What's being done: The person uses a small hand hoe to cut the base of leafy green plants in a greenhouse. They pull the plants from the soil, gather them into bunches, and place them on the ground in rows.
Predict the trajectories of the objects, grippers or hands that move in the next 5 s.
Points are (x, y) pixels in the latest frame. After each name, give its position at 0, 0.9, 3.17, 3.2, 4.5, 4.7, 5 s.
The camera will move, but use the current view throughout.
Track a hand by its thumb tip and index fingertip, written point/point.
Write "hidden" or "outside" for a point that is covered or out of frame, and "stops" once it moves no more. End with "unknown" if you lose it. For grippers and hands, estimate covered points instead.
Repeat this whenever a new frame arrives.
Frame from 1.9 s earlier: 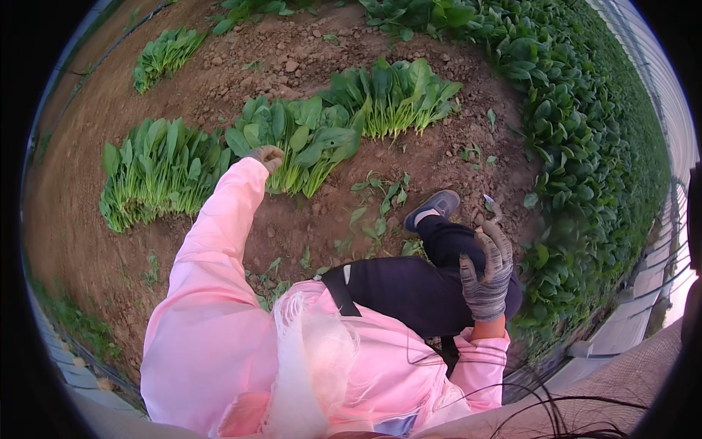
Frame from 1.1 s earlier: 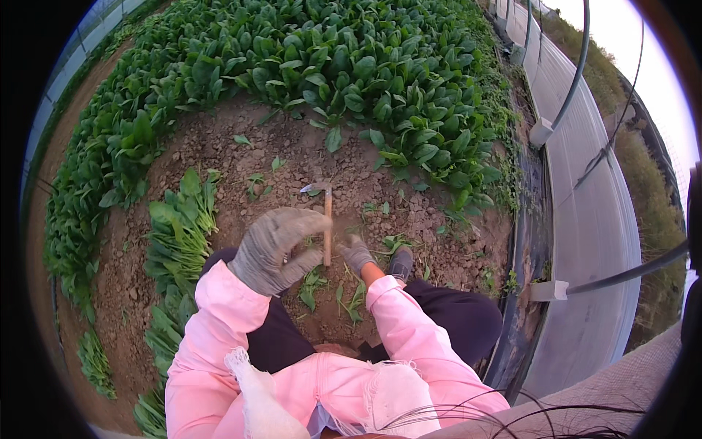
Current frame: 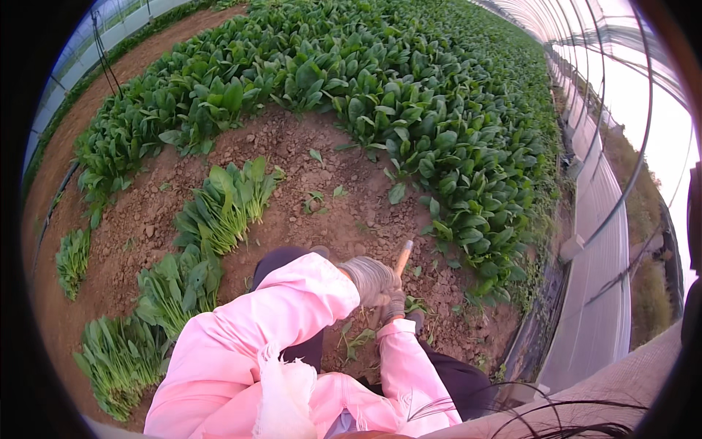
small hand hoe with wooden handle: (403, 261) (537, 235) (558, 332) (552, 336) (487, 311) (479, 311) (470, 317)
left hand: (387, 304)/(395, 292) (296, 323)/(291, 317) (389, 316)/(392, 314) (396, 315)/(398, 314) (469, 290)/(472, 294) (470, 289)/(472, 293) (471, 285)/(472, 287)
right hand: (394, 282)/(397, 282) (516, 294)/(508, 297) (533, 340)/(531, 340) (524, 344)/(522, 345) (464, 314)/(455, 316) (458, 311)/(450, 314) (446, 321)/(440, 322)

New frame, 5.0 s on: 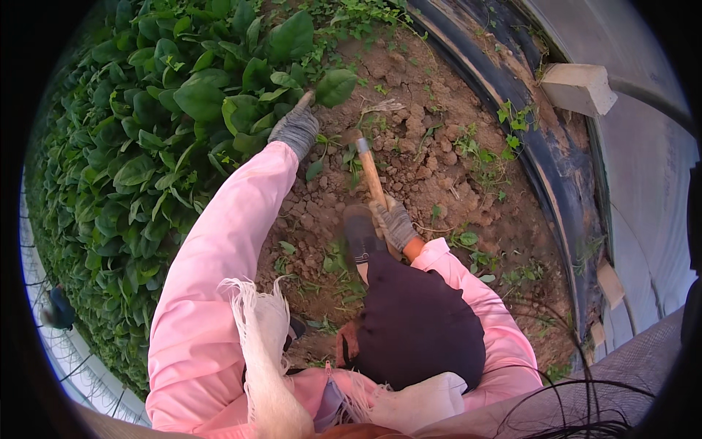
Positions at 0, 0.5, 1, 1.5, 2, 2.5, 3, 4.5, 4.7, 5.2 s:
small hand hoe with wooden handle: (372, 179) (400, 150) (374, 144) (395, 139) (389, 134) (330, 121) (321, 131) (302, 114) (303, 119) (318, 109)
bunch of leafy spinach plants: hidden hidden hidden hidden (263, 107) (250, 119) (245, 119) (225, 127) (228, 122) (221, 118)
left hand: (312, 125)/(317, 114) (281, 121)/(277, 120) (275, 126)/(289, 107) (326, 170)/(346, 135) (293, 118)/(300, 104) (275, 116)/(283, 99) (271, 114)/(272, 106) (247, 118)/(252, 108) (252, 111)/(257, 99) (238, 113)/(246, 104)
right hand: (371, 199)/(372, 202) (388, 172)/(386, 177) (366, 170)/(367, 170) (384, 164)/(383, 168) (378, 161)/(378, 165) (324, 139)/(327, 143) (317, 151)/(319, 153) (297, 127)/(301, 135) (301, 137)/(305, 146) (313, 124)/(314, 136)

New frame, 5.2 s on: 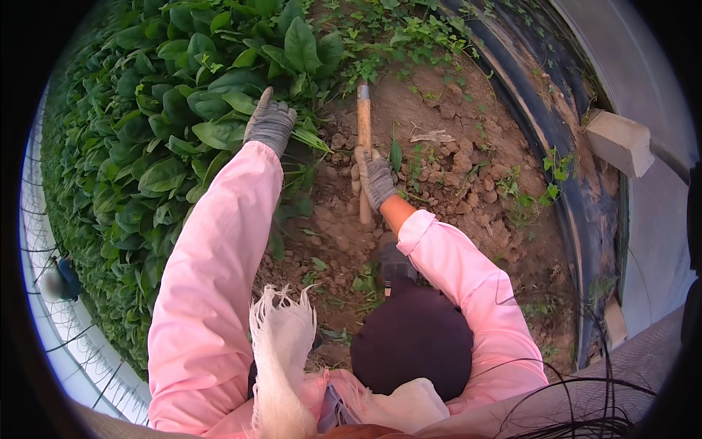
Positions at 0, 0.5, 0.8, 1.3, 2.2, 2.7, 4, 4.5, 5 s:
small hand hoe with wooden handle: (364, 130) (344, 119) (341, 117) (381, 156) (401, 131) stops
bunch of leafy spinach plants: (258, 125) (254, 132) (256, 129) (252, 128) (258, 127) (272, 118) (261, 135) (263, 135) (268, 135)
left hand: (277, 122)/(286, 112) (277, 120)/(281, 111) (278, 122)/(281, 117) (273, 124)/(279, 119) (275, 123)/(287, 111) (283, 116)/(298, 99) (271, 136)/(283, 127) (267, 139)/(280, 125) (263, 149)/(276, 122)
right hand: (358, 145)/(357, 156) (337, 128)/(336, 136) (334, 130)/(336, 138) (371, 178)/(370, 185) (334, 81)/(339, 76) (357, 84)/(362, 81) (343, 106)/(339, 100) (342, 96)/(351, 89) (326, 83)/(310, 101)

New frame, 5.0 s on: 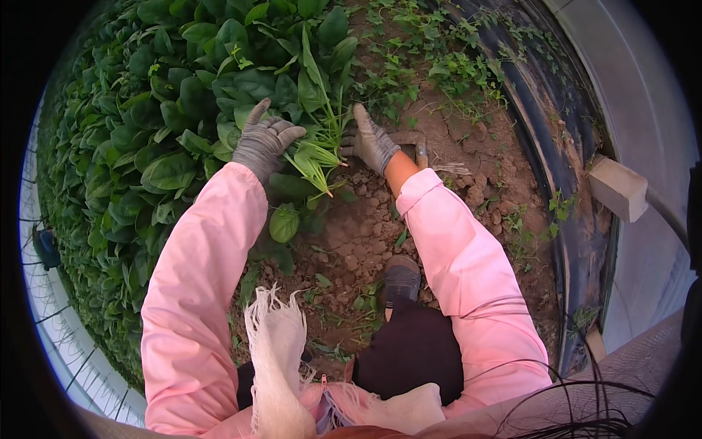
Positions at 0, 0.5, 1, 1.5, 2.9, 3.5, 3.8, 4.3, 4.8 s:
bunch of leafy spinach plants: (291, 143) (283, 127) (273, 126) (241, 130) outside outside (199, 431) outside outside
left hand: (283, 156)/(301, 131) (285, 149)/(286, 120) (278, 152)/(268, 120) (213, 133)/(227, 115) outside/(189, 427) outside/(184, 428) (204, 426)/(183, 405) outside/(205, 421) (202, 423)/(200, 403)
right hand: (360, 101)/(336, 114) (368, 90)/(330, 108) (346, 88)/(310, 98) (302, 59)/(275, 81) outside outside outside outside outside

